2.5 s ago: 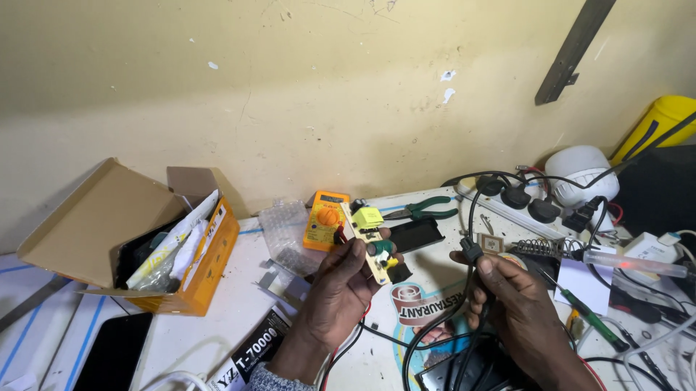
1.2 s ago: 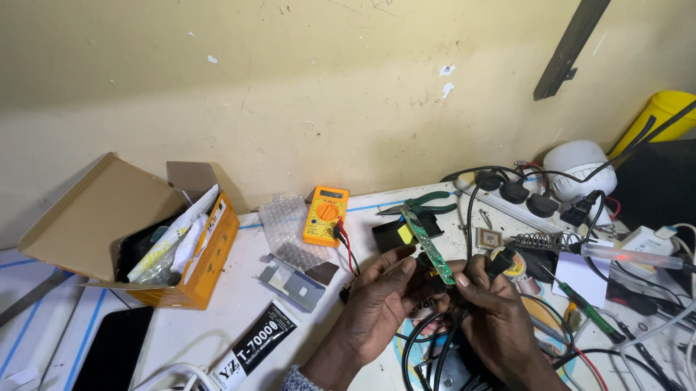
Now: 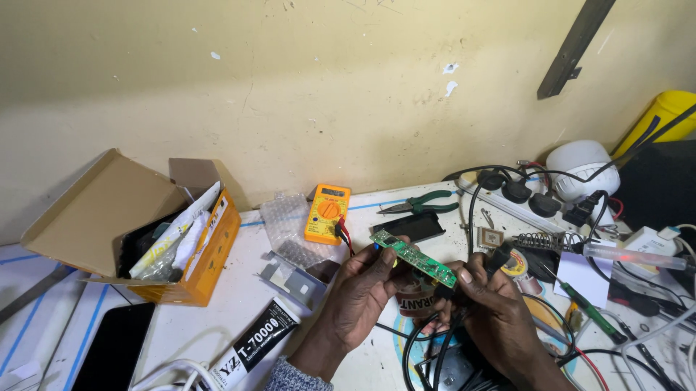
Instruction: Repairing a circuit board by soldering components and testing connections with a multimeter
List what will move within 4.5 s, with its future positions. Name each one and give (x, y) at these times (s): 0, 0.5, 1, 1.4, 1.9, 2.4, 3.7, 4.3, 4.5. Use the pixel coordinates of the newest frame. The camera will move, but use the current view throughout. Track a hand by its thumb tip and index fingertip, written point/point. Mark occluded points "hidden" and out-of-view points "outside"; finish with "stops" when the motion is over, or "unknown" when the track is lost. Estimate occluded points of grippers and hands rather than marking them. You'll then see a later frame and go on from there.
green circuit board: (415, 260) (407, 254) (396, 243) (393, 242) (389, 241) (390, 240) (403, 245) (407, 257) (399, 270)
black power cord: (495, 261) (488, 262) (477, 262) (462, 261) (452, 263) (449, 267) (462, 263) (463, 257) (453, 265)
left hand: (391, 254)/(406, 240) (383, 253)/(388, 234) (362, 241)/(367, 233) (358, 241)/(359, 237) (356, 239)/(357, 236) (359, 240)/(369, 228) (388, 251)/(384, 233) (396, 280)/(388, 257) (386, 297)/(358, 290)
right hand: (459, 275)/(466, 284) (440, 282)/(453, 281) (503, 253)/(451, 269) (476, 266)/(465, 259) (465, 273)/(465, 264) (453, 279)/(454, 266) (462, 271)/(460, 262) (461, 266)/(451, 249) (452, 270)/(439, 261)

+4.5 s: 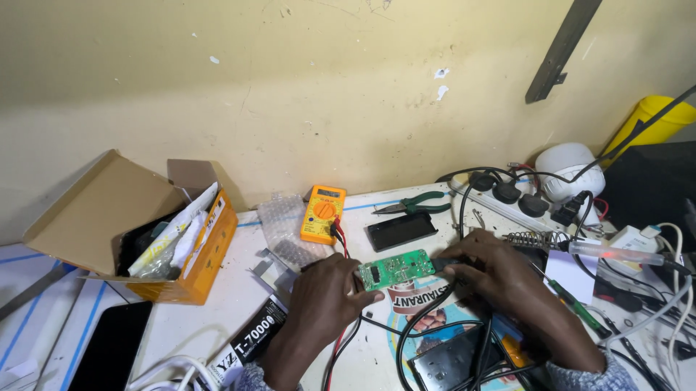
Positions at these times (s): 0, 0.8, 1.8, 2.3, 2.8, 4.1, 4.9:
multimeter probe with red lead: (527, 314) (527, 314) (527, 314) (527, 299) hidden (369, 266) (377, 273)
multimeter probe with black lead: hidden hidden hidden hidden hidden (521, 254) (493, 280)
left hand: (383, 296)/(356, 289) (353, 299)/(356, 278) outside outside (461, 330)/(481, 304) (384, 259)/(394, 249) (404, 274)/(408, 267)
right hand: (448, 269)/(435, 260) (472, 269)/(461, 254) outside/(549, 382) (535, 319)/(541, 296) unknown

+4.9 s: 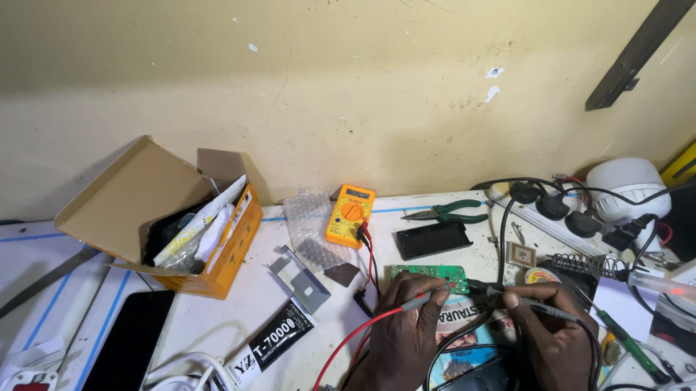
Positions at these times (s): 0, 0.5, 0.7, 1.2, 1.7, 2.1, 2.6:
multimeter probe with red lead: (422, 299) (420, 295) (426, 300) (440, 308) stops
left hand: (441, 292)/(443, 284) (444, 291)/(443, 286) (449, 294)/(447, 286) (461, 304)/(459, 295) stops
right hand: (509, 296)/(510, 296) (516, 300)/(517, 298) (512, 302)/(516, 301) (514, 292)/(508, 292) (506, 294)/(501, 290) (503, 291)/(496, 288) (500, 295)/(490, 291)

